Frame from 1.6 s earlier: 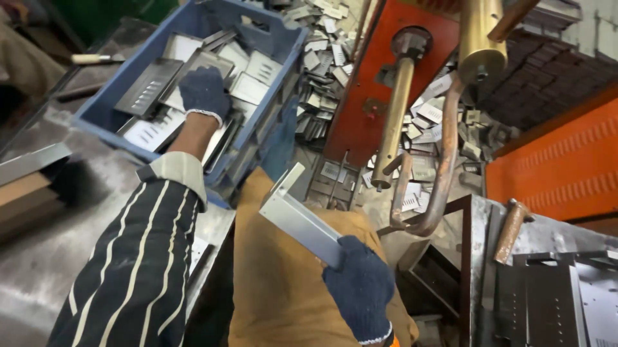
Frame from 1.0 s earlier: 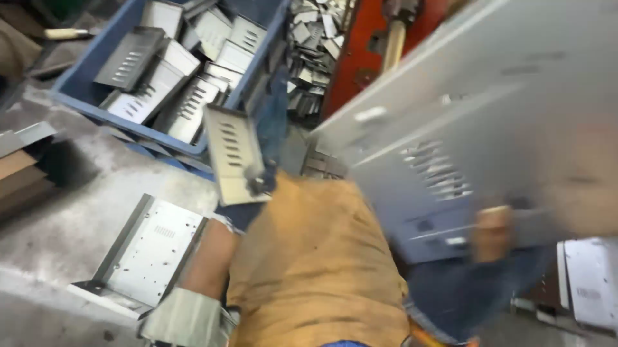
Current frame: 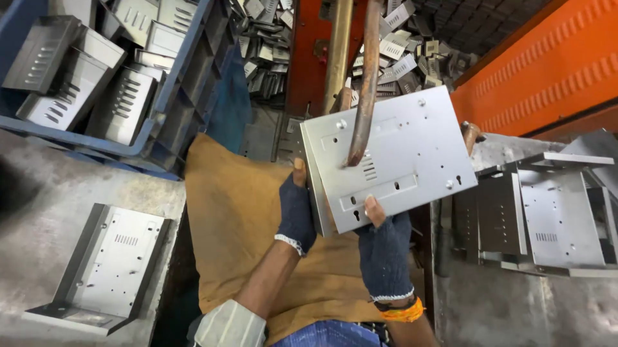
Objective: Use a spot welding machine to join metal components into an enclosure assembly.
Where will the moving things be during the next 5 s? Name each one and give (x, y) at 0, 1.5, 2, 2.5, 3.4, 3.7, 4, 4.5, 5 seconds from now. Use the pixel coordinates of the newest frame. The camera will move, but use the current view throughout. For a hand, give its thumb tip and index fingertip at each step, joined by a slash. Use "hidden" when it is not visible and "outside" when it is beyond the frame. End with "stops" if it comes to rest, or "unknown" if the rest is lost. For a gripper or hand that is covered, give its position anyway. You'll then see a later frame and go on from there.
perforated sheet metal chassis: (388, 157) (399, 98) (406, 97) (402, 124) (403, 103) (405, 89) (395, 84) (367, 84) (336, 81)
louvered metal end panel: (315, 183) (322, 113) (323, 112) (362, 192) (373, 179) (393, 171) hidden hidden hidden
left hand: (298, 162)/(317, 176) (343, 141)/(311, 96) (339, 147)/(314, 101) (325, 155)/(342, 128) (329, 155)/(342, 134) (367, 169)/(350, 124) (366, 167)/(348, 122) (319, 160)/(307, 119) (270, 158)/(268, 132)
right hand: (372, 199)/(377, 184) (380, 139)/(380, 122) (385, 145)/(395, 118) (425, 153)/(422, 130) (431, 129)/(433, 108) (440, 111)/(429, 98) (430, 100)/(421, 89) (407, 105)/(402, 86) (375, 104)/(368, 88)

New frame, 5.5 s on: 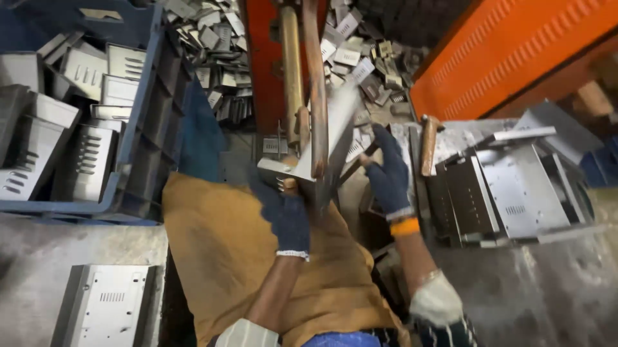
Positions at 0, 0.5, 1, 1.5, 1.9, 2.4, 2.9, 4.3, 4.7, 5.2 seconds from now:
perforated sheet metal chassis: (326, 145) (370, 158) (368, 147) (297, 219) (246, 188) (238, 153) (241, 142) (542, 184) (517, 195) (517, 195)
louvered metal end panel: (295, 183) (298, 170) (298, 166) (275, 219) (324, 188) (326, 163) (331, 153) hidden (510, 198) (510, 198)
perforated sheet metal chassis: (106, 307) (106, 307) (106, 307) (106, 307) (106, 307) (106, 307) (106, 307) (131, 294) (126, 318) (139, 266)
left hand: (289, 177)/(254, 166) (306, 184)/(284, 133) (310, 178)/(289, 130) (214, 224)/(235, 195) (295, 166)/(274, 186) (290, 151)/(274, 162) (298, 149)/(278, 154) (153, 297)/(129, 300) (136, 319)/(121, 310) (57, 185)/(54, 175)
right hand: (354, 161)/(365, 130) (338, 165)/(348, 165) (332, 157)/(342, 161) (336, 190)/(349, 213) (340, 192)/(346, 160) (312, 185)/(327, 140) (342, 163)/(332, 134) (511, 174)/(528, 165) (212, 305)/(180, 282) (224, 272)/(232, 246)

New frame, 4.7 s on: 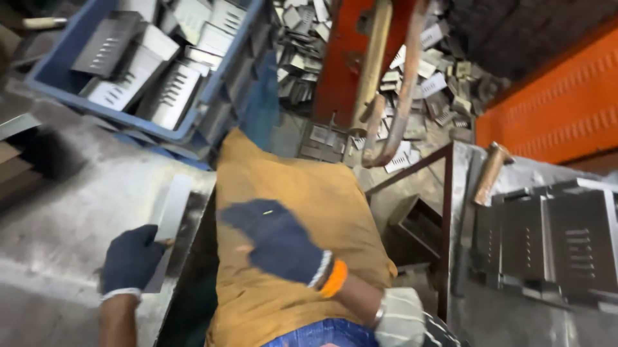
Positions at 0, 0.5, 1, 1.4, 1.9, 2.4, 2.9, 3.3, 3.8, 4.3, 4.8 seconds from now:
perforated sheet metal chassis: (169, 234) (230, 176) (442, 118) (470, 146) (451, 148) (407, 153) (408, 157) (411, 148) (433, 105) (437, 101) (434, 134)
louvered metal end panel: (174, 93) (174, 93) (185, 78) (177, 41) (223, 71) (307, 185) (332, 178) (329, 174) (351, 120) (354, 118) (357, 178)
left hand: (170, 242)/(160, 231) (150, 99)/(150, 89) (187, 87)/(179, 82) (181, 60)/(156, 44) (193, 65)/(165, 38) (299, 159)/(330, 163) (314, 142)/(340, 149) (347, 185)/(319, 141) (371, 141)/(341, 97) (372, 141)/(345, 93) (336, 127)/(340, 103)
right hand: (247, 247)/(227, 216) (266, 221)/(280, 199) (326, 262)/(354, 243) (463, 164)/(451, 150) (451, 173)/(444, 154) (399, 192)/(414, 174) (388, 200)/(406, 175) (399, 196)/(411, 171) (411, 151)/(423, 129) (410, 149)/(429, 126) (430, 182)/(438, 154)

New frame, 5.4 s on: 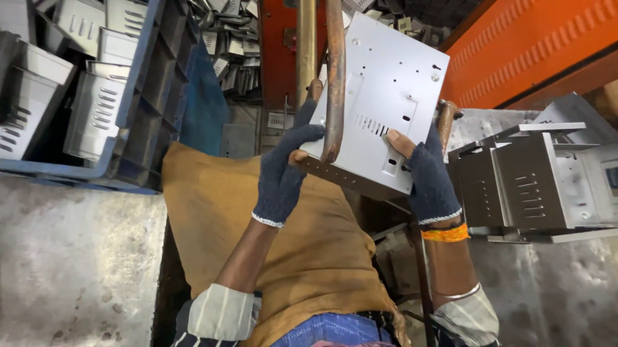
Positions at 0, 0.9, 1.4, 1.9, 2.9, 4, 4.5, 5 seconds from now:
perforated sheet metal chassis: (375, 104) (384, 101) (390, 126) (379, 122) (372, 87) (321, 87) (301, 77) (348, 118)
louvered metal end panel: (346, 179) (353, 179) (347, 186) (340, 194) (363, 168) hidden hidden (322, 176)
left hand: (305, 152)/(318, 132) (304, 150)/(316, 134) (222, 131)/(233, 96) (299, 155)/(308, 128) (308, 156)/(308, 128) (288, 174)/(268, 133) (247, 160)/(239, 134) (307, 159)/(270, 143)
right hand: (392, 135)/(401, 111) (392, 137)/(407, 105) (396, 167)/(399, 141) (404, 152)/(400, 126) (401, 113)/(392, 89) (361, 99)/(350, 77) (341, 102)/(337, 83) (383, 139)/(375, 128)

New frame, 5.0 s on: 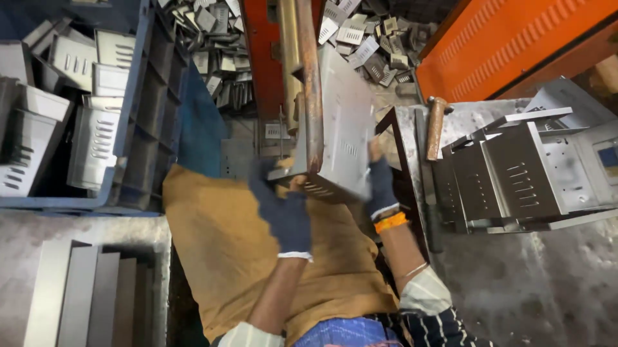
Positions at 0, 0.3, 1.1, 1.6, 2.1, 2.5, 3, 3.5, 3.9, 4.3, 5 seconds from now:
perforated sheet metal chassis: (333, 130) (310, 176) (358, 138) (371, 135) (365, 182) (314, 245) (309, 227) (244, 163) (245, 129) (246, 123) (241, 117)
louvered metal end panel: (314, 188) (288, 182) (286, 155) (293, 157) (282, 194) (286, 263) (315, 243) (335, 170) (332, 141) (333, 135) (331, 132)
left hand: (295, 174)/(258, 162) (286, 155)/(261, 135) (307, 177)/(284, 113) (306, 179)/(296, 125) (248, 162)/(289, 130) (202, 224)/(231, 187) (242, 219)/(238, 229) (300, 147)/(269, 161) (304, 136)/(274, 145) (303, 141)/(279, 146) (303, 127)/(287, 129)
right hand: (370, 146)/(362, 135) (349, 145)/(352, 137) (326, 129)/(348, 149) (330, 134)/(351, 149) (332, 158)/(345, 163) (345, 205)/(357, 227) (365, 200)/(363, 187) (320, 184)/(332, 135) (318, 178)/(335, 125) (323, 175)/(334, 128) (347, 142)/(338, 113)

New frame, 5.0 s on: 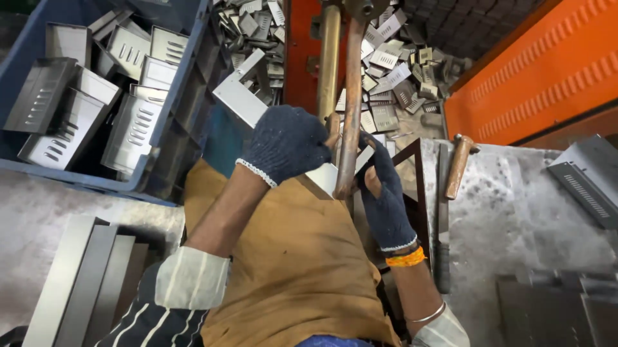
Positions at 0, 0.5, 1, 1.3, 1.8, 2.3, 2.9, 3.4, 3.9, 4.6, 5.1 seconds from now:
perforated sheet metal chassis: (280, 140) (268, 226) (523, 244) (532, 238) (490, 243) stops
louvered metal end panel: (360, 164) (347, 211) (479, 246) (470, 227) (470, 234) stops
perforated sheet metal chassis: (62, 280) (62, 280) (62, 280) (62, 280) (62, 280) (24, 262) (220, 170) (232, 175) (468, 127) (368, 175) (370, 176)
louvered metal end panel: (133, 132) (133, 132) (133, 132) (133, 132) (133, 132) (133, 132) (133, 132) (101, 115) (203, 197) (274, 207) (299, 202)
left hand: (327, 146)/(312, 146) (321, 197)/(299, 206) (501, 301)/(507, 279) (454, 273)/(458, 261) (177, 255)/(165, 230) (7, 315)/outside (98, 182)/(59, 146) (102, 131)/(100, 130) (190, 190)/(209, 183) (254, 199)/(288, 200) (278, 187)/(303, 186)
right hand: (369, 169)/(363, 139) (369, 193)/(358, 180) (542, 243)/(531, 264) (477, 228)/(491, 220) (356, 223)/(355, 212) outside (224, 223)/(235, 189) (229, 220)/(251, 199) (371, 183)/(380, 172) (365, 216)/(370, 194) (351, 226)/(359, 200)

